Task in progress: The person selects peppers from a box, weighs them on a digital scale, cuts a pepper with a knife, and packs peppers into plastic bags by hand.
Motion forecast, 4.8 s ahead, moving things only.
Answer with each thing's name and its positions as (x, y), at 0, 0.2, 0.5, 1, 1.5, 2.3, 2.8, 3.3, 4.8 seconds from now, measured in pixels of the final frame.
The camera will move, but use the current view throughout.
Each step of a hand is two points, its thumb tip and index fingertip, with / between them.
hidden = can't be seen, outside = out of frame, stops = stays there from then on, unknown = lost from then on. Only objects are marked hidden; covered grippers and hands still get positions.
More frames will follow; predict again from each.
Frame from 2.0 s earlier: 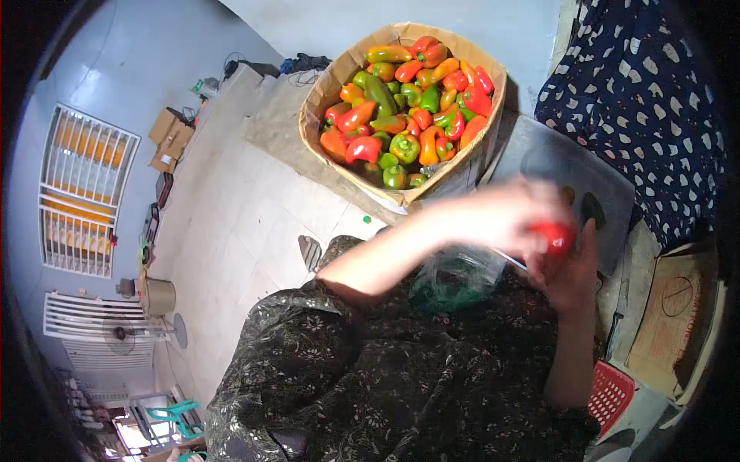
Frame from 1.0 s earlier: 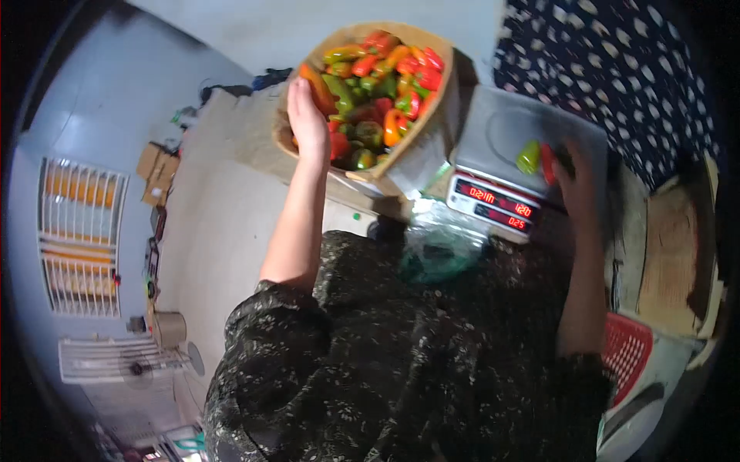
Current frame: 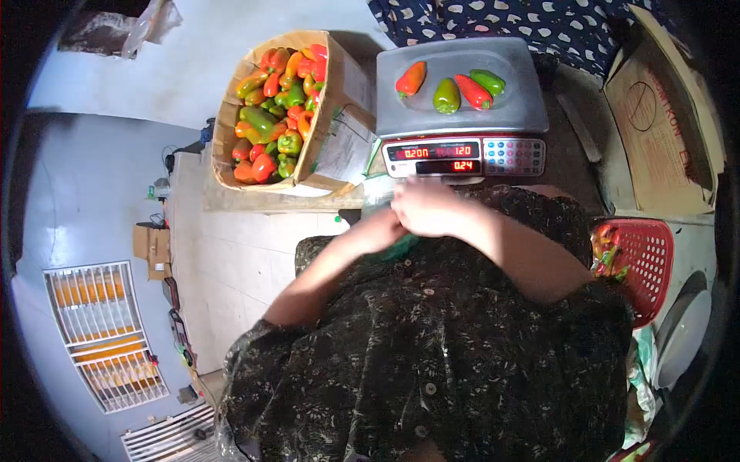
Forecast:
clear plastic bag with red print: hidden (397, 204) (392, 206) (400, 209) (351, 224) (393, 198) (402, 202) (386, 215) (376, 197)
left hand: (407, 226)/(409, 222) (390, 239)/(393, 231) (392, 232)/(397, 222) (398, 216)/(397, 211) (251, 167)/(252, 156) (313, 165)/(316, 161) (379, 199)/(374, 179) (355, 168)/(368, 170) (309, 239)/(308, 228)
right hand: (407, 214)/(406, 212) (414, 221)/(413, 215) (398, 235)/(396, 225) (416, 222)/(411, 211) (383, 211)/(386, 169) (450, 130)/(405, 128) (448, 139)/(448, 132) (400, 183)/(392, 166) (429, 137)/(422, 136)

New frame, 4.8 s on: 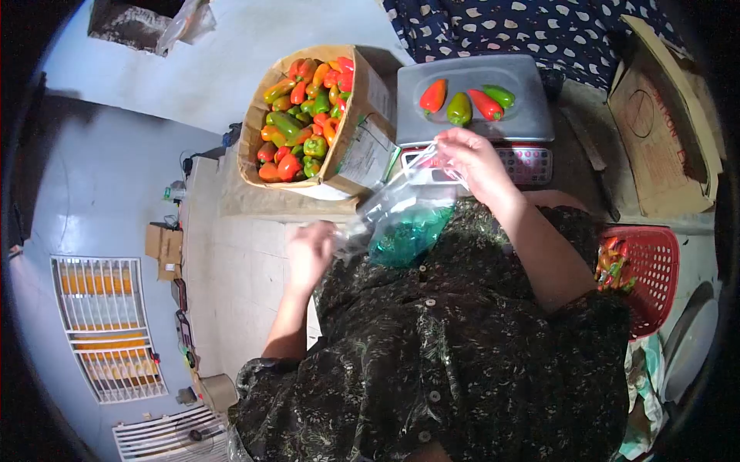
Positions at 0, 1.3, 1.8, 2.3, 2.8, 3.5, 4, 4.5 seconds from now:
clear plastic bag with red print: (391, 199) (404, 227) (411, 230) (413, 219) (416, 220) (416, 217) (415, 224) (440, 177)
left hand: (325, 238)/(325, 228) (396, 155)/(391, 147) (397, 196)/(395, 166) (392, 191)/(382, 191) (394, 181)/(389, 193) (370, 173)/(372, 182) (378, 184)/(374, 193) (418, 214)/(408, 217)
right hand: (441, 143)/(435, 142) (414, 177)/(415, 199) (407, 200)/(412, 202) (507, 418)/(484, 399) (496, 425)/(468, 405) (420, 182)/(421, 182) (417, 188)/(424, 182) (409, 203)/(408, 209)

